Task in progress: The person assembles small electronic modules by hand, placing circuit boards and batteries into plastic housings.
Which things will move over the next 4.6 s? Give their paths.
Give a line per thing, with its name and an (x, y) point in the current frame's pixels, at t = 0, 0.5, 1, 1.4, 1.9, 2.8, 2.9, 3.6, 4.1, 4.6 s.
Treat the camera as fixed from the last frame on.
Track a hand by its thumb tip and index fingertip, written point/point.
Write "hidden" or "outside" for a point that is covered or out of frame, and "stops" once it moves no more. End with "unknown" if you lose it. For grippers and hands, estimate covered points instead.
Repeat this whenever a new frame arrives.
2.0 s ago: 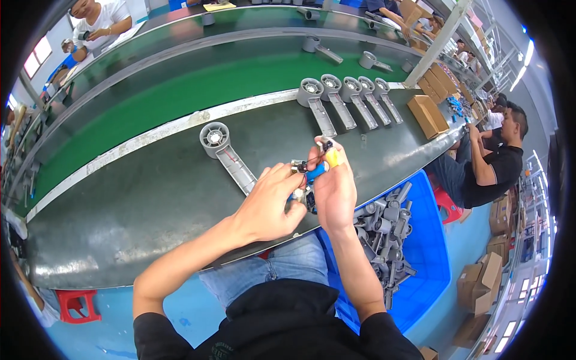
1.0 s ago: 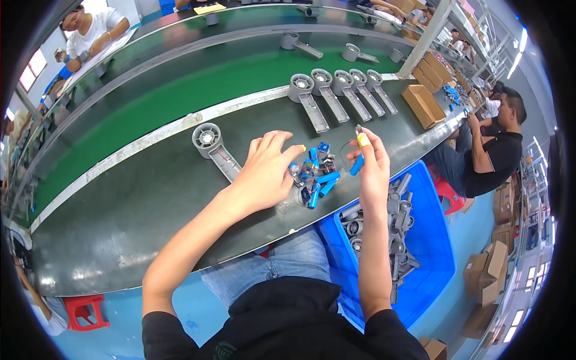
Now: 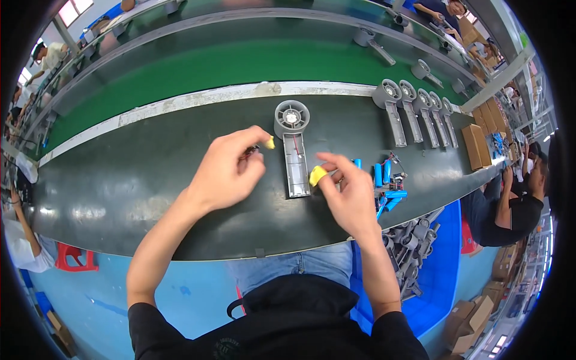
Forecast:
circuit board with blue battery: (251, 153) (261, 143) (261, 142) (272, 150) (277, 168) (279, 165) (278, 165) (278, 163) (278, 168) (277, 168)
left hand: (258, 156)/(267, 146) (287, 142)/(286, 144) (264, 152)/(269, 135) (269, 162)/(274, 141) (273, 171)/(280, 142) (271, 165)/(277, 145) (272, 166)/(278, 147) (270, 158)/(281, 142) (273, 162)/(281, 148) (269, 162)/(280, 148)
right hand: (324, 177)/(322, 155) (301, 156)/(298, 140) (298, 155)/(297, 143) (293, 158)/(292, 146) (295, 159)/(294, 148) (293, 159)/(294, 146) (292, 158)/(295, 146) (297, 155)/(297, 145) (297, 159)/(297, 147) (297, 161)/(296, 148)

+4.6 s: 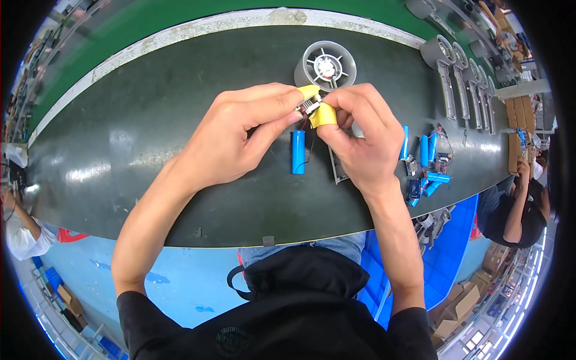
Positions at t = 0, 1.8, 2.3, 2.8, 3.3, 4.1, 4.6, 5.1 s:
gray plastic fan housing: (327, 84) outside outside stops
circuit board with blue battery: (302, 130) outside outside stops
gray plastic fan housing: outside outside outside (293, 14) (307, 104) stops
circuit board with blue battery: hidden hidden (380, 150) (380, 150) (380, 139) (217, 102) (260, 83) (269, 106)
left hand: (289, 117)/(305, 98) outside outside outside (333, 119)/(348, 66) (301, 129)/(318, 114) (286, 81)/(291, 83) (278, 112)/(279, 88)
right hand: (327, 118)/(329, 100) outside outside (429, 165)/(420, 162) (392, 146)/(392, 122) (364, 116)/(358, 130) (304, 98)/(305, 83) (311, 106)/(309, 88)

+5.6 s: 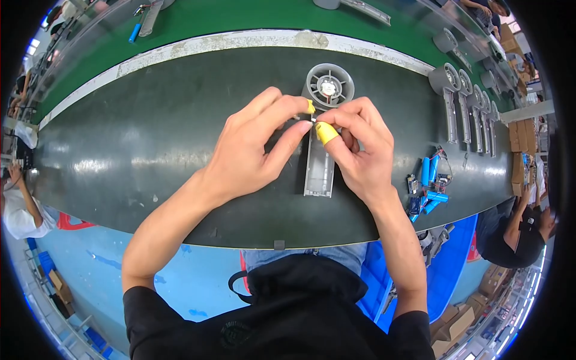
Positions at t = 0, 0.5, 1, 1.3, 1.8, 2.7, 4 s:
circuit board with blue battery: (304, 118) (280, 116) (307, 125) (306, 137) (303, 135) stops
left hand: (291, 125)/(300, 108) (302, 123)/(307, 124) (297, 142)/(310, 107) (300, 145)/(312, 109) (294, 144)/(310, 107) (298, 145)/(309, 122) (284, 140)/(309, 124)

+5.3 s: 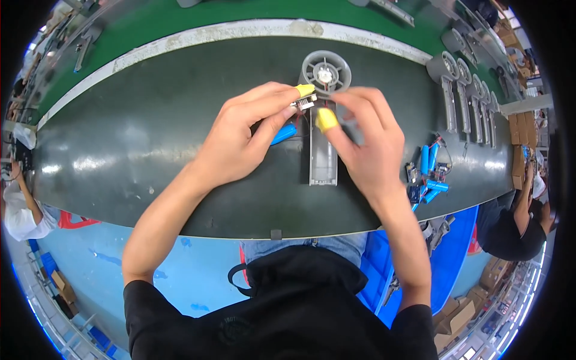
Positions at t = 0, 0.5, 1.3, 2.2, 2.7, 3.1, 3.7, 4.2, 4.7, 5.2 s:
gray plastic fan housing: (324, 112) outside outside stops
circuit board with blue battery: (295, 117) outside outside stops
gray plastic fan housing: (431, 26) (431, 26) (277, 99) (333, 123) stops
circuit board with blue battery: hidden hidden hidden (428, 155) (273, 145) (278, 128) (283, 108) (283, 120) (285, 109) (302, 133)
left hand: (287, 112)/(303, 96) outside (285, 77)/(278, 27) (412, 156)/(448, 117) (313, 130)/(328, 118) (315, 138)/(329, 130) (310, 113)/(308, 112) (305, 117)/(305, 108) (287, 116)/(295, 95) (300, 136)/(306, 116)
right hand: (332, 123)/(338, 100) outside (450, 159)/(445, 148) (444, 156)/(460, 139) (379, 142)/(371, 122) (352, 157)/(345, 141) (320, 122)/(325, 111) (325, 128)/(326, 115) stops

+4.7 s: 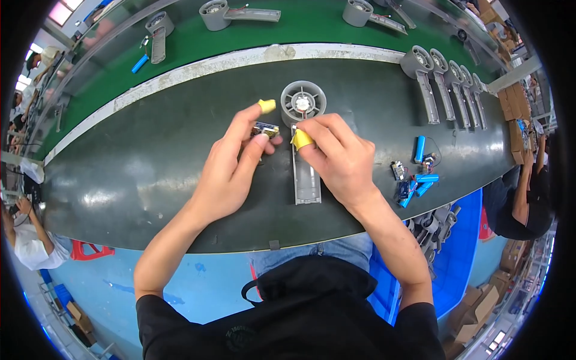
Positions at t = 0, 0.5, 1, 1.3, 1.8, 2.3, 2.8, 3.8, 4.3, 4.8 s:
gray plastic fan housing: (305, 139) (305, 139) (306, 144) (308, 145) (306, 146) (303, 147) (304, 150) (305, 151) (294, 135) (196, 20)
circuit board with blue battery: (265, 131) (285, 152) (287, 156) (288, 158) (289, 158) (289, 160) (287, 160) (288, 161) (278, 141) (185, 38)
left hand: (267, 137)/(273, 117) (281, 154)/(285, 135) (281, 157)/(287, 136) (280, 156)/(287, 136) (280, 156)/(289, 138) (277, 158)/(288, 141) (274, 159)/(293, 145) (277, 155)/(295, 140) (258, 120)/(272, 106) (162, 17)/(155, 16)
right hand: (307, 142)/(303, 127) (307, 145)/(303, 131) (311, 144)/(305, 130) (312, 146)/(308, 132) (307, 151)/(310, 136) (307, 149)/(309, 137) (308, 149)/(309, 139) (312, 145)/(312, 139) (303, 160)/(313, 125) (211, 24)/(213, 13)

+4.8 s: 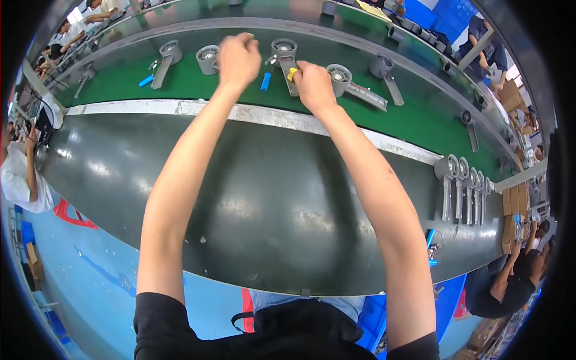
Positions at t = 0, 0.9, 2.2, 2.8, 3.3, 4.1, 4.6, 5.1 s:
gray plastic fan housing: (351, 86) (320, 211) (361, 231) stops
circuit board with blue battery: hidden hidden (397, 220) (393, 223) (395, 249) (385, 245) (354, 231) (326, 218)
circuit board with blue battery: hidden hidden (376, 242) (409, 254) (409, 249) (396, 255) (406, 246) (406, 246)
left hand: (256, 42)/(248, 35) (349, 215)/(359, 179) (398, 221)/(402, 200) (387, 218)/(396, 203) (377, 260)/(398, 250) (385, 235)/(394, 221) (340, 232)/(351, 221) (345, 220)/(345, 216)
right hand: (298, 73)/(301, 62) (427, 262)/(428, 249) (382, 247)/(382, 226) (415, 250)/(415, 242) (414, 242)/(412, 231) (401, 252)/(403, 231) (382, 249)/(382, 238) (353, 231)/(356, 220)

